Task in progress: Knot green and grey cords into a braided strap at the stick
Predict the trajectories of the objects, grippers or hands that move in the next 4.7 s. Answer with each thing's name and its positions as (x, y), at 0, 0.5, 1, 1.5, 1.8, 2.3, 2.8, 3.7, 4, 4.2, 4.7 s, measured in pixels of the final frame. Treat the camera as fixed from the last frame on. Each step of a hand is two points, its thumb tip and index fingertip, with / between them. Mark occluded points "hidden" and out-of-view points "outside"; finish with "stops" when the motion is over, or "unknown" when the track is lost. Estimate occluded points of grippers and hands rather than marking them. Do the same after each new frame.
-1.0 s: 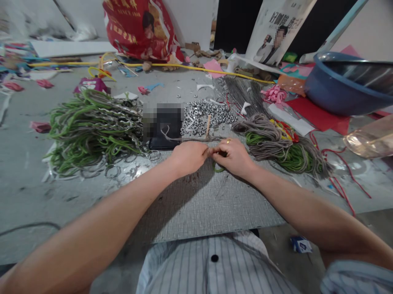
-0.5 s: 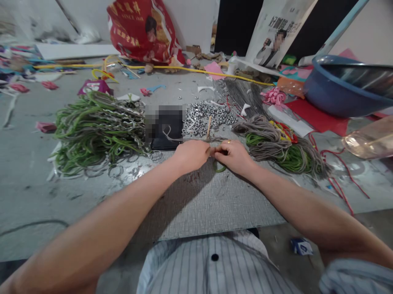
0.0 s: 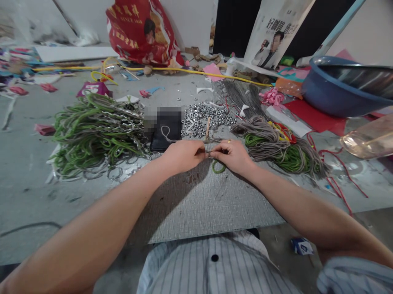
left hand: (208, 154)/(201, 155) (203, 160)/(200, 163) (207, 161)/(202, 164) (209, 155)/(204, 157) (209, 156)/(206, 155) (209, 154)/(208, 155) (210, 152)/(207, 155) (208, 150)/(207, 154) (207, 149)/(205, 153) (209, 146)/(207, 149) (206, 150)/(204, 152)
right hand: (211, 154)/(211, 156) (214, 155)/(215, 159) (216, 157)/(217, 160) (212, 154)/(212, 155) (214, 150)/(214, 153) (215, 152)/(216, 154) (215, 151)/(216, 153) (218, 150)/(220, 154) (216, 150)/(219, 154) (215, 145)/(218, 150) (213, 149)/(214, 151)

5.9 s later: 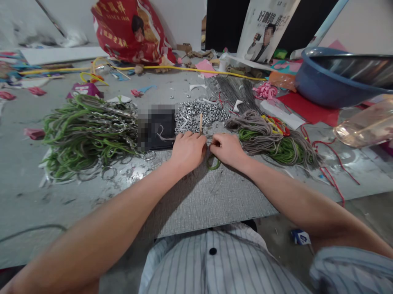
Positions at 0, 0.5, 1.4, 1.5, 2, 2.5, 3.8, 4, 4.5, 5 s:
green and grey cord strap: (209, 149) (210, 148) (208, 148) (208, 149) (212, 146) (209, 149) (207, 149) (208, 149) (209, 148) (216, 142)
left hand: (204, 145)/(202, 147) (206, 146)/(204, 149) (201, 145)/(198, 151) (202, 145)/(199, 151) (204, 137)/(204, 142) (201, 147)/(203, 149) (201, 149)/(198, 151) (201, 149)/(198, 151) (204, 150)/(197, 155) (205, 141)/(202, 150)
right hand: (212, 145)/(214, 150) (210, 144)/(213, 148) (209, 145)/(209, 146) (209, 145)/(209, 146) (211, 136)/(210, 135) (206, 146)/(207, 148) (208, 146)/(211, 147) (208, 146)/(211, 148) (208, 145)/(210, 147) (236, 114)/(237, 119)

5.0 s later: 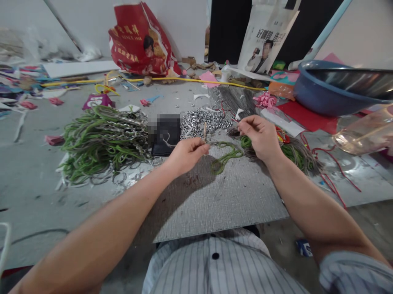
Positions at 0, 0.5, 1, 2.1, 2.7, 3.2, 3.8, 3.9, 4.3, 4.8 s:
green and grey cord strap: (220, 149) (221, 151) (220, 150) (210, 149) (212, 147) (217, 155) (211, 142) (211, 142) (206, 143) (210, 144)
left hand: (209, 148)/(206, 156) (220, 171)/(217, 174) (219, 169)/(214, 174) (209, 139)/(206, 146) (207, 139)/(204, 148) (214, 150)/(209, 158) (208, 140)/(208, 149) (208, 140)/(206, 148) (200, 131)/(194, 141) (202, 134)/(195, 144)
right hand: (239, 124)/(239, 127) (245, 143)/(245, 148) (250, 83)/(244, 95) (211, 141)/(217, 143) (218, 138)/(224, 141) (229, 155)/(228, 155) (222, 109)/(220, 114) (221, 112)/(221, 119) (214, 138)/(217, 147) (221, 132)/(217, 135)

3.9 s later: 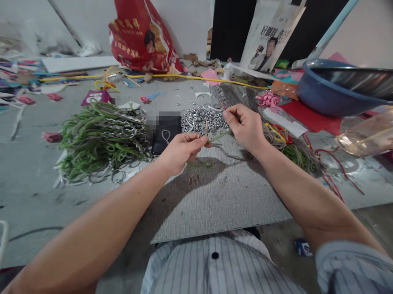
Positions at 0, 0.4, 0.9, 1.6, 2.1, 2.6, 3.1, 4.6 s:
green and grey cord strap: (212, 141) (208, 142) (211, 144) (212, 147) (201, 140) (197, 143) (197, 140) (209, 150)
left hand: (210, 139)/(208, 148) (202, 130)/(196, 141) (203, 133)/(196, 143) (213, 143)/(211, 149) (190, 121)/(186, 130) (177, 115)/(178, 122) (175, 114)/(173, 121) (210, 136)/(205, 142)
right hand: (224, 111)/(224, 118) (216, 138)/(219, 147) (223, 131)/(219, 135) (211, 140)/(217, 143) (215, 140)/(216, 149) (215, 149)/(218, 158) (224, 137)/(226, 141) (217, 149)/(222, 150)

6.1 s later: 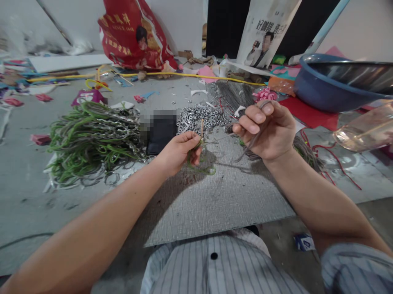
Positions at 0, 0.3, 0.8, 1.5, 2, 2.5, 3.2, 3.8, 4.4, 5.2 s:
green and grey cord strap: (212, 147) (211, 147) (209, 145) (199, 144) (208, 139) (206, 138) (204, 144) (203, 146) (202, 143) (207, 148)
left hand: (203, 139)/(198, 145) (204, 140)/(198, 148) (201, 138)/(196, 145) (184, 126)/(180, 132) (193, 135)/(191, 141) (189, 131)/(187, 136) (194, 130)/(189, 140) (200, 135)/(194, 145) (195, 135)/(191, 145) (202, 137)/(198, 142)
right hand: (273, 91)/(258, 116) (281, 86)/(259, 119) (268, 106)/(260, 131) (238, 127)/(237, 142) (256, 98)/(257, 120) (264, 92)/(258, 111) (212, 130)/(215, 137) (208, 145)/(209, 148) (212, 137)/(207, 136) (222, 121)/(221, 135)

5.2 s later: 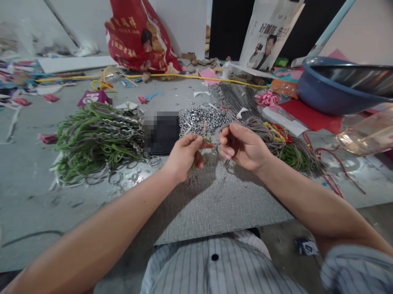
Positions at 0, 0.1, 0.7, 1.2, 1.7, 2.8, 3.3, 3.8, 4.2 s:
green and grey cord strap: (210, 149) (211, 152) (215, 159) (219, 153) (207, 150) (206, 150) (208, 141) (215, 144) (215, 149)
left hand: (205, 138)/(202, 143) (210, 142)/(207, 146) (217, 155)/(217, 158) (214, 150)/(212, 155) (206, 141)/(204, 149) (206, 142)/(207, 147) (206, 138)/(200, 145) (211, 144)/(209, 151) (213, 149)/(209, 154)
right hand: (226, 123)/(225, 136) (227, 121)/(226, 135) (234, 122)/(231, 135) (254, 107)/(247, 123) (212, 143)/(205, 145) (208, 158)/(198, 140) (213, 147)/(200, 138) (214, 145)/(208, 144) (217, 154)/(215, 161)

